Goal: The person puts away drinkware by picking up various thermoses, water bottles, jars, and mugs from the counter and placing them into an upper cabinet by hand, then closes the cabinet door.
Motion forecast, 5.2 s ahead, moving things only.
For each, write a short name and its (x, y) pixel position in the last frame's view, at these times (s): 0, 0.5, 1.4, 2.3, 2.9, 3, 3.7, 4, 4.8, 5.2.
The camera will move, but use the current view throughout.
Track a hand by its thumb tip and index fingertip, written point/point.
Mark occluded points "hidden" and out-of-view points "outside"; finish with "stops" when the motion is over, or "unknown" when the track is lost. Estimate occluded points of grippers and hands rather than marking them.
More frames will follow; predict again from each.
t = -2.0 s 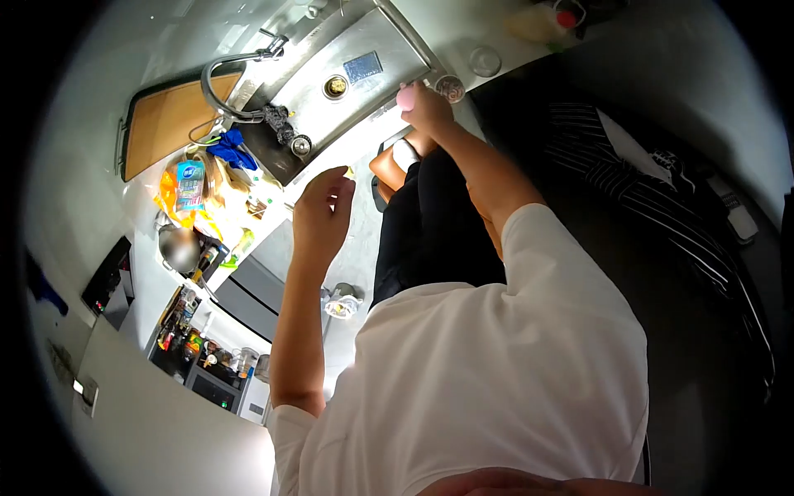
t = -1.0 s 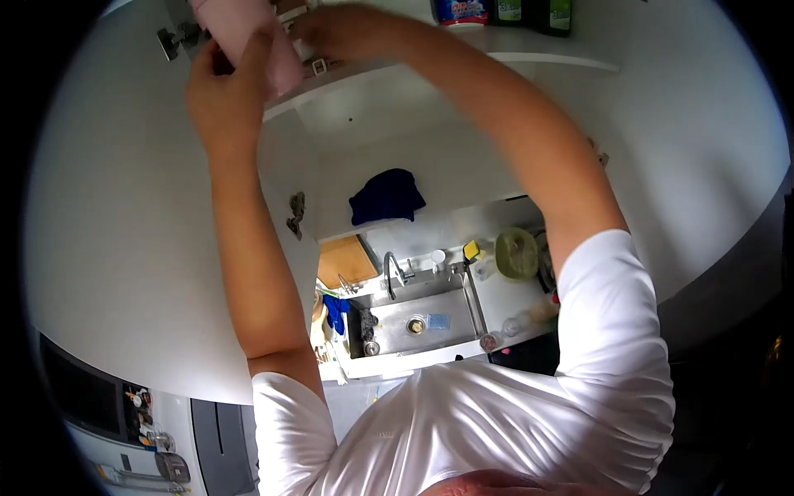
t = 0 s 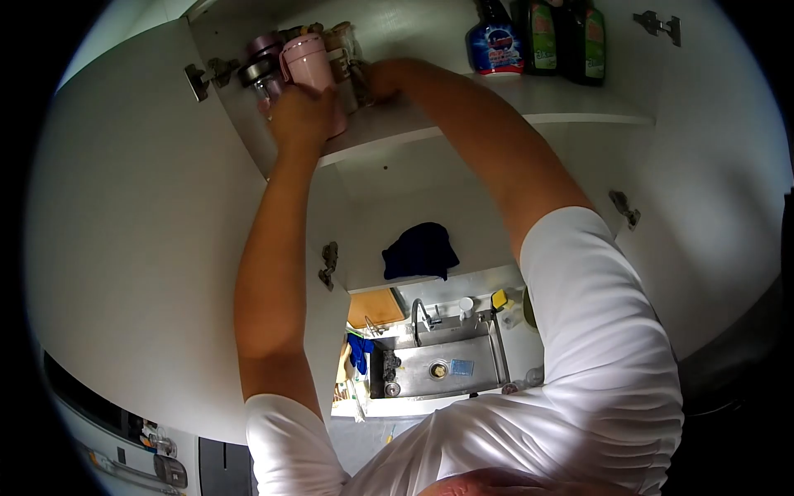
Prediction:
left hand: (334, 86)/(302, 97) (330, 91)/(304, 100) (344, 105)/(311, 104) unknown
right hand: (367, 99)/(365, 88) (361, 106)/(375, 97) (332, 118)/(334, 110) unknown

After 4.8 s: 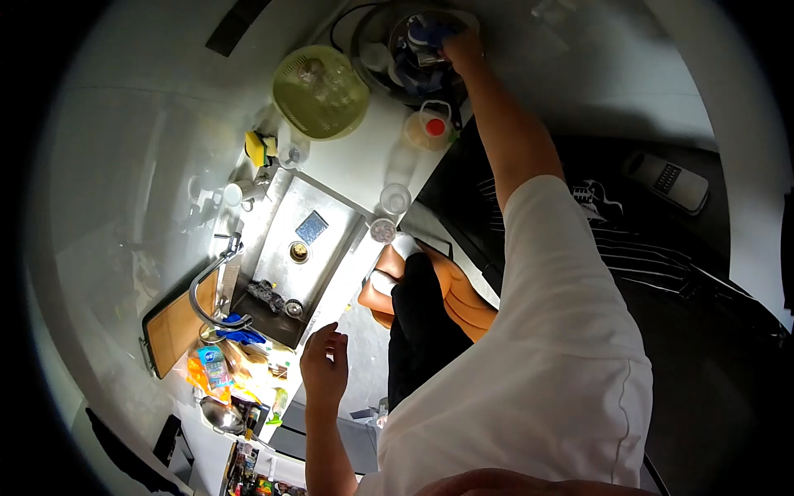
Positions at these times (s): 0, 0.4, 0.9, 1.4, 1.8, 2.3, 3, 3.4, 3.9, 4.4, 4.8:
blue and white children's bottle with strap: (426, 38) (428, 27) (448, 23) (404, 45) (308, 363) outside outside hidden hidden hidden hidden
left hand: (340, 338)/(335, 327) (342, 347)/(335, 337) (349, 366)/(339, 354) (356, 388)/(343, 372) (381, 440)/(219, 434) outside unknown
right hand: (444, 34)/(446, 35) (457, 22)/(453, 22) (495, 19)/(484, 16) (508, 47)/(482, 24) (496, 457)/(442, 386) unknown

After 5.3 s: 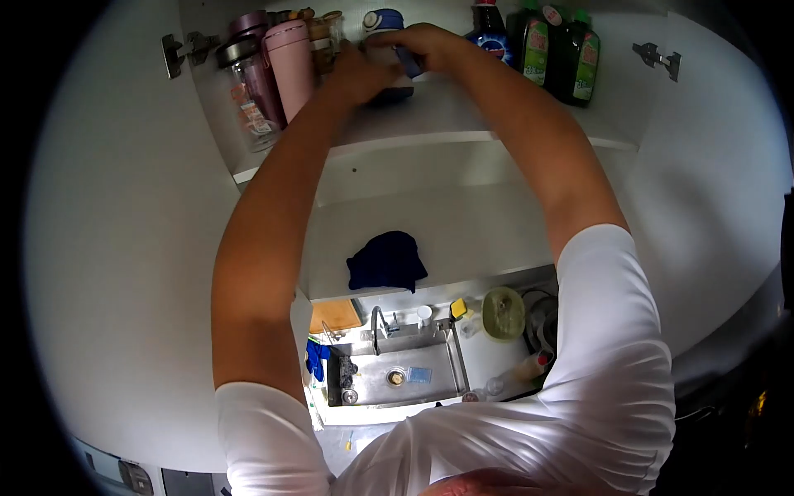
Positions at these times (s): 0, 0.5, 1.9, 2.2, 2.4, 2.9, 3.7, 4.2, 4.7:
left hand: (408, 71)/(365, 47) (411, 111)/(378, 101) unknown

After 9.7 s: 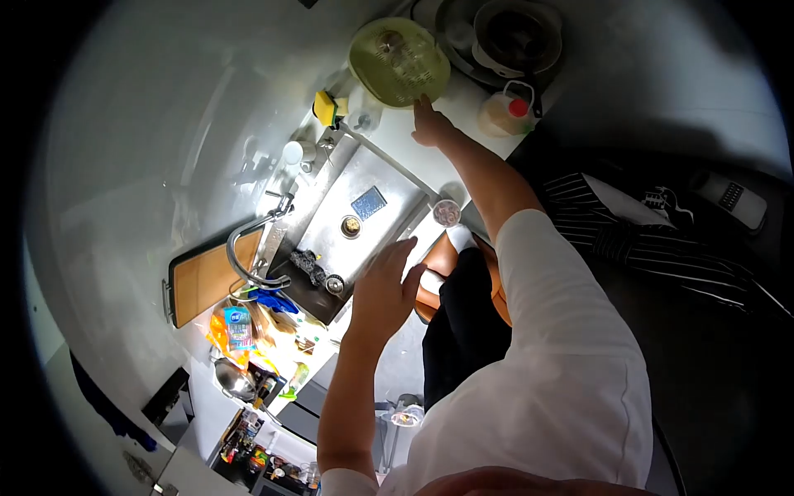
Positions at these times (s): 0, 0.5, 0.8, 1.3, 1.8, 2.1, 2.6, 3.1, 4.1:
glass teapot: (402, 62) (402, 62) (403, 65) (401, 78) (373, 135) (356, 144) (366, 162) (391, 190) hidden
round wooden teapot lid: (391, 45) (391, 45) (391, 45) (391, 45) (391, 45) (391, 45) (412, 91) (439, 158) hidden
left hand: (420, 266)/(412, 240) (413, 262)/(406, 241) (412, 262)/(405, 243) (390, 194)/(376, 185) (379, 177)/(387, 184) (359, 186)/(367, 197) (373, 207)/(379, 215) (381, 241)/(385, 250) outside
right hand: (415, 132)/(419, 106) (423, 75)/(443, 66) (428, 57)/(440, 58) (404, 124)/(411, 129) (404, 189)/(397, 181) (408, 92)/(406, 79) (394, 79)/(396, 72) (444, 146)/(436, 133) unknown

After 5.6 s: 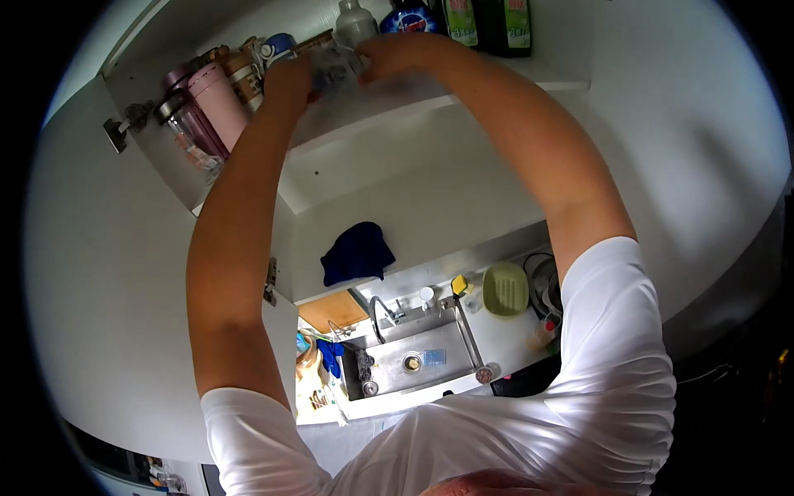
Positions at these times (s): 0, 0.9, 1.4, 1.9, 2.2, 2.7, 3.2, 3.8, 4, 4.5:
clear glass bottle: (356, 30) (360, 35) (360, 38) (394, 37) (419, 38) (422, 40) (421, 43) (420, 41) (417, 39) (409, 30)
glass teapot: (330, 71) (329, 61) (327, 65) (335, 61) (340, 59) stops
round wooden teapot lid: (315, 41) (318, 41) (319, 42) (328, 38) (333, 35) stops
left hand: (314, 88)/(305, 68) (319, 65)/(315, 84) (310, 87)/(303, 85) unknown
right hand: (362, 86)/(364, 59) (357, 23)/(366, 3) (341, 32)/(356, 7) unknown

